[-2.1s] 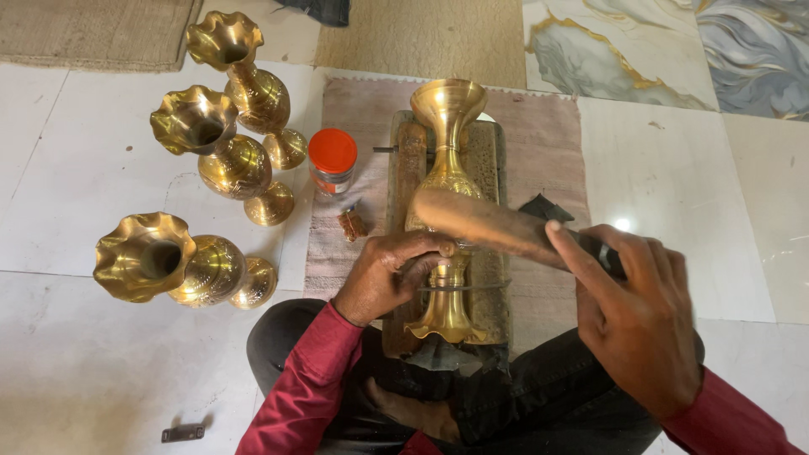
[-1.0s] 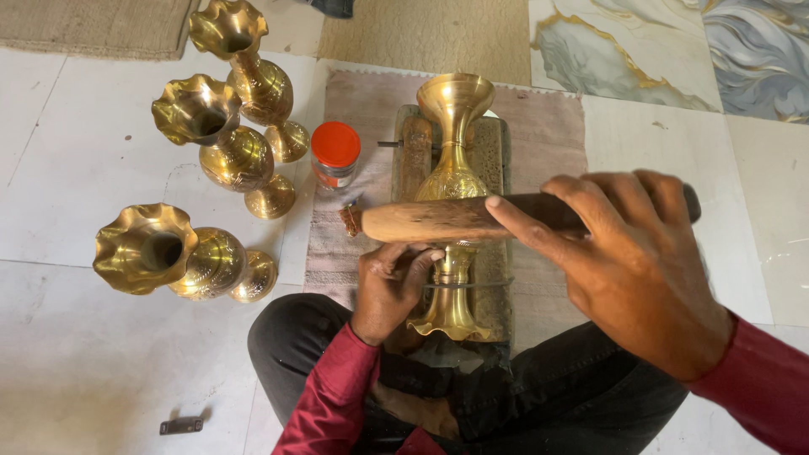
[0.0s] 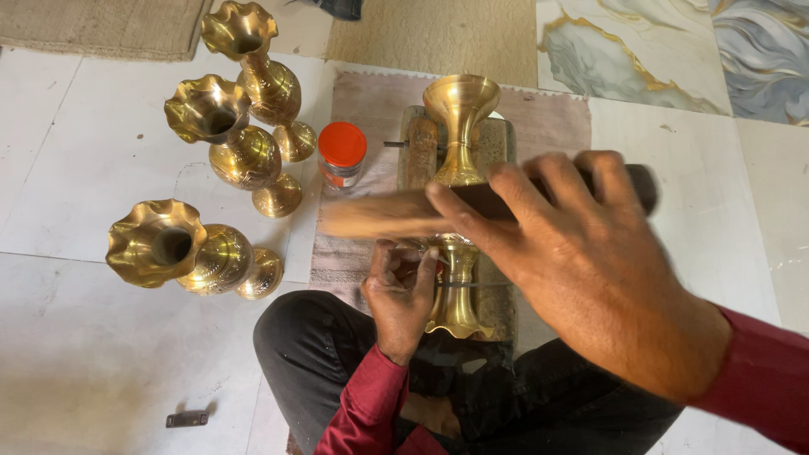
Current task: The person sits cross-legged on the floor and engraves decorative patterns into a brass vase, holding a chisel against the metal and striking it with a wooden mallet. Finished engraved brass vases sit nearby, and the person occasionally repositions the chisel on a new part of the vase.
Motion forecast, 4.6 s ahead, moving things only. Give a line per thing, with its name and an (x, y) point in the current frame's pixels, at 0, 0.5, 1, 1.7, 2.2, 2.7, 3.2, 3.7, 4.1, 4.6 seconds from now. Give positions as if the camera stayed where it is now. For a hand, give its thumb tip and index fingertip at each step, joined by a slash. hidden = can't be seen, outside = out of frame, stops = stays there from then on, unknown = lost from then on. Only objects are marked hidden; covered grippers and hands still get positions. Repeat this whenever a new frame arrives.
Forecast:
wooden mallet: (480, 206) (527, 226) (545, 243) (539, 273) (551, 255) (563, 252) (592, 292) (549, 256) (566, 281) (550, 267)
small metal chisel: (427, 257) (445, 248) (453, 253) (452, 257) (451, 260) (453, 252) (462, 262) (470, 258) (463, 259) (470, 256)
left hand: (433, 254)/(415, 247) (439, 259)/(450, 248) (437, 263)/(455, 249) (429, 263)/(453, 252) (433, 265)/(455, 257) (438, 266)/(457, 246) (432, 268)/(458, 254) (434, 261)/(473, 248) (428, 265)/(469, 252) (434, 265)/(481, 250)
right hand: (518, 242)/(451, 193) (589, 267)/(558, 216) (618, 285)/(585, 239) (604, 297)/(586, 269) (616, 299)/(593, 251) (613, 300)/(606, 248) (617, 314)/(635, 278) (598, 302)/(582, 257) (599, 302)/(606, 272) (605, 304)/(593, 270)

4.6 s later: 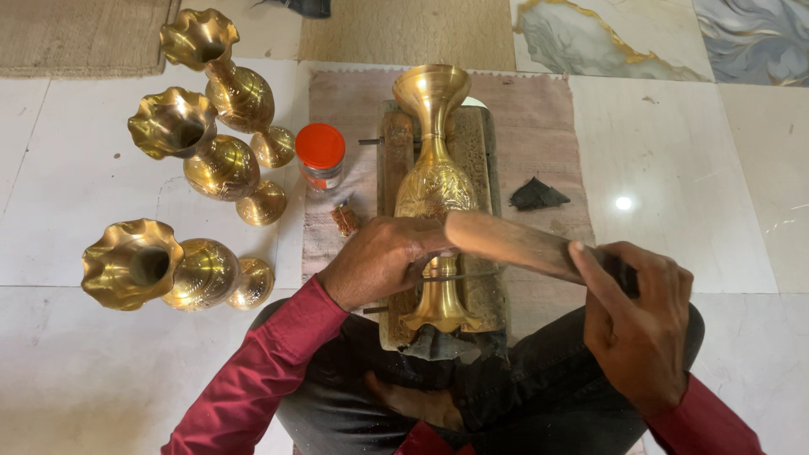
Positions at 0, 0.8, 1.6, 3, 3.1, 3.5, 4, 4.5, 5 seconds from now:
wooden mallet: (537, 252) (537, 242) (544, 259) (548, 259) (544, 261) (530, 262) (561, 260) (555, 273) (513, 254)
small metal chisel: (456, 247) (466, 240) (470, 254) (482, 249) (481, 252) (486, 246) (493, 242) (490, 253) (439, 237)
left hand: (422, 260)/(466, 241) (434, 258)/(464, 227) (432, 262)/(473, 247) (437, 260)/(486, 240) (440, 260)/(490, 240) (443, 253)/(492, 234) (451, 242)/(497, 231) (457, 249)/(502, 245) (435, 249)/(446, 217)
right hand: (595, 284)/(579, 251) (578, 289)/(574, 242) (581, 301)/(583, 256) (561, 303)/(575, 262) (551, 306)/(570, 258) (551, 308)/(553, 261) (572, 307)/(589, 265) (560, 321)/(580, 278) (535, 304)/(540, 258)

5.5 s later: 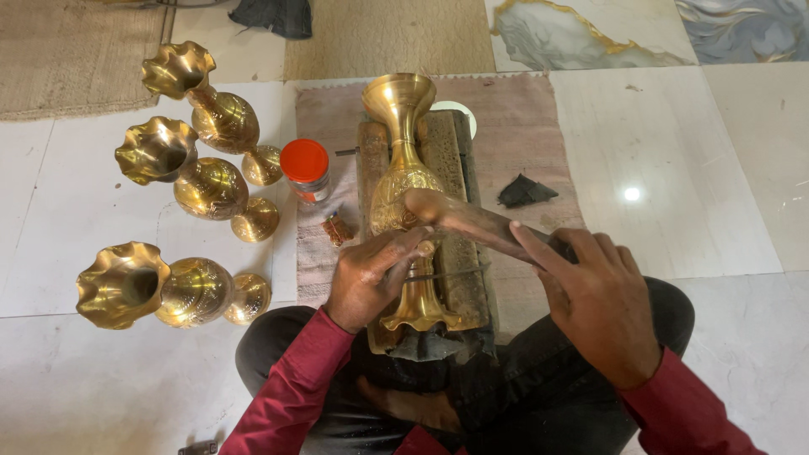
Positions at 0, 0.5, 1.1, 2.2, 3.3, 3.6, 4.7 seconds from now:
wooden mallet: (493, 230) (472, 240) (494, 234) (459, 200) (421, 210) (426, 225) (508, 222)
small metal chisel: (422, 245) hidden hidden (404, 237) hidden hidden (454, 235)
left hand: (412, 252)/(424, 230) (410, 259)/(416, 248) (418, 255)/(427, 239) (408, 251)/(400, 231) (409, 254)/(406, 237) (407, 255)/(404, 232) (444, 259)/(461, 228)
right hand: (542, 272)/(523, 229) (531, 262)/(515, 223) (535, 265)/(535, 217) (536, 230)/(487, 185) (496, 241)/(461, 183) (513, 235)/(453, 205) (540, 262)/(533, 213)

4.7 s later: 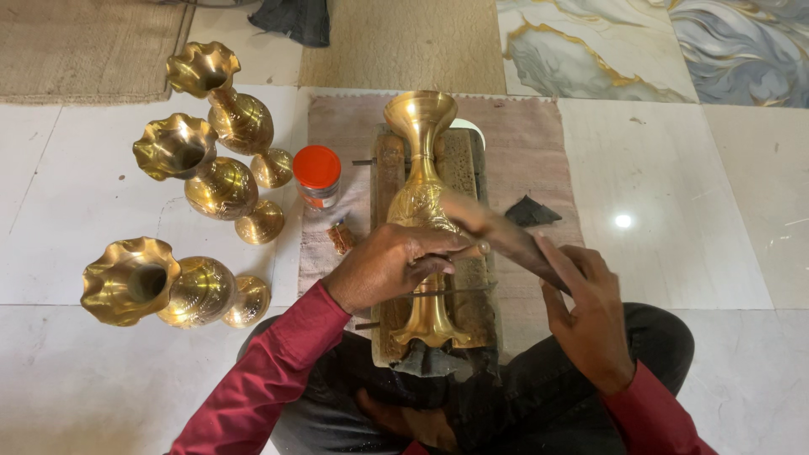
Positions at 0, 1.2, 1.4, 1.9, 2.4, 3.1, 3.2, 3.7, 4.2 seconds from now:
wooden mallet: (516, 243) (546, 256) (587, 260) (602, 260) (556, 264) (563, 283) (530, 269) (530, 263) (499, 247)
small metal chisel: (464, 252) (458, 255) (462, 257) (459, 258) (461, 261) (462, 265) (460, 262) (453, 246) (426, 263)
left hand: (452, 275)/(472, 246) (446, 275)/(465, 243) (448, 278)/(471, 247) (444, 279)/(470, 248) (443, 279)/(465, 250) (443, 281)/(460, 256) (444, 278)/(467, 250) (439, 269)/(453, 243) (425, 274)/(427, 255)
right hand: (544, 285)/(542, 235) (566, 297)/(567, 250) (573, 293)/(605, 243) (574, 294)/(597, 270) (567, 292)/(588, 247) (571, 306)/(595, 270) (568, 306)/(572, 276) (554, 312)/(560, 263) (556, 280)/(529, 236)

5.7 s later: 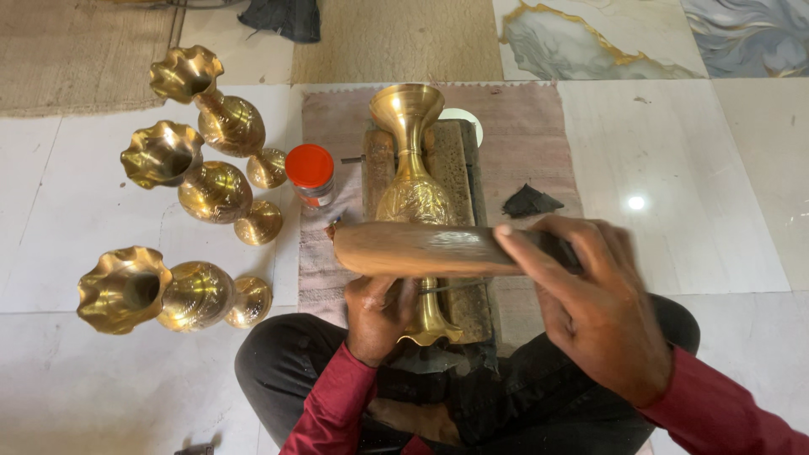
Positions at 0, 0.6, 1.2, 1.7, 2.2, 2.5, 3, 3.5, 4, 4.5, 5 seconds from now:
wooden mallet: (461, 250) (470, 251) (507, 246) (499, 283) (502, 294) (512, 291) (516, 294) (543, 291) (546, 286) (523, 280) (532, 279)
small metal chisel: hidden hidden (410, 249) (469, 264) (483, 263) (485, 259) (488, 264) (490, 265) (484, 262) (463, 266) (449, 261)
left hand: (413, 276)/(412, 261) (417, 275)/(415, 259) (409, 254)/(408, 236) (448, 266)/(489, 251) (457, 260)/(501, 250) (446, 256)/(496, 248) (454, 261)/(503, 253) (454, 259)/(505, 253) (447, 257)/(492, 253) (429, 269)/(486, 259) (435, 271)/(480, 263)
right hand: (536, 278)/(508, 231) (551, 279)/(515, 237) (548, 293)/(547, 240) (504, 326)/(517, 281) (505, 328)/(518, 285) (513, 328)/(527, 285) (516, 339)/(533, 292) (532, 335)/(562, 297) (542, 338)/(565, 293) (543, 329)/(550, 282) (552, 327)/(563, 291)

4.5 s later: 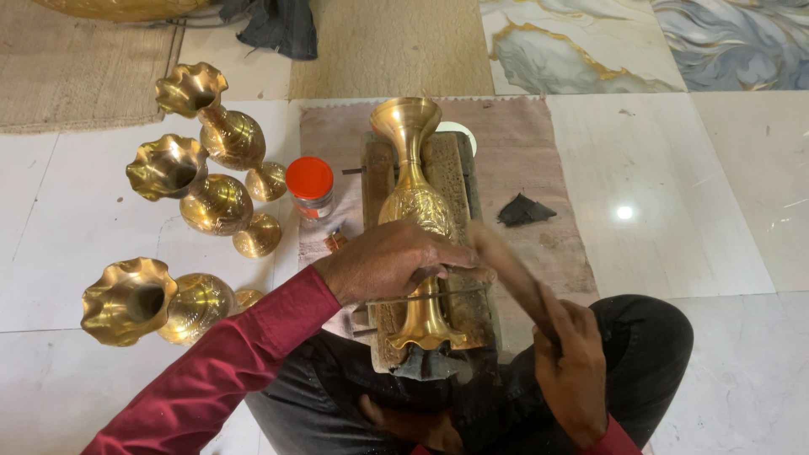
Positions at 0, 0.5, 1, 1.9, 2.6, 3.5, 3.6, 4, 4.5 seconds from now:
wooden mallet: (521, 286) (530, 284) (527, 269) (511, 264) (516, 281) (497, 261) (495, 254) (498, 244) (478, 255)
small metal chisel: (463, 273) (450, 268) (457, 268) (439, 268) hidden (409, 251) (416, 265) (423, 263) (420, 272)
left hand: (430, 276)/(486, 265) (435, 278)/(480, 269) (435, 278)/(467, 263) (411, 276)/(441, 260) (411, 277)/(432, 265) (417, 277)/(415, 269) (412, 277)/(424, 262) (406, 278)/(431, 257) (411, 282)/(430, 264)
right hand: (542, 334)/(547, 288) (551, 332)/(560, 295) (554, 326)/(558, 277) (567, 309)/(544, 261) (559, 300)/(556, 262) (555, 299)/(528, 250) (551, 295)/(530, 246) (564, 282)/(536, 234) (547, 296)/(509, 248)

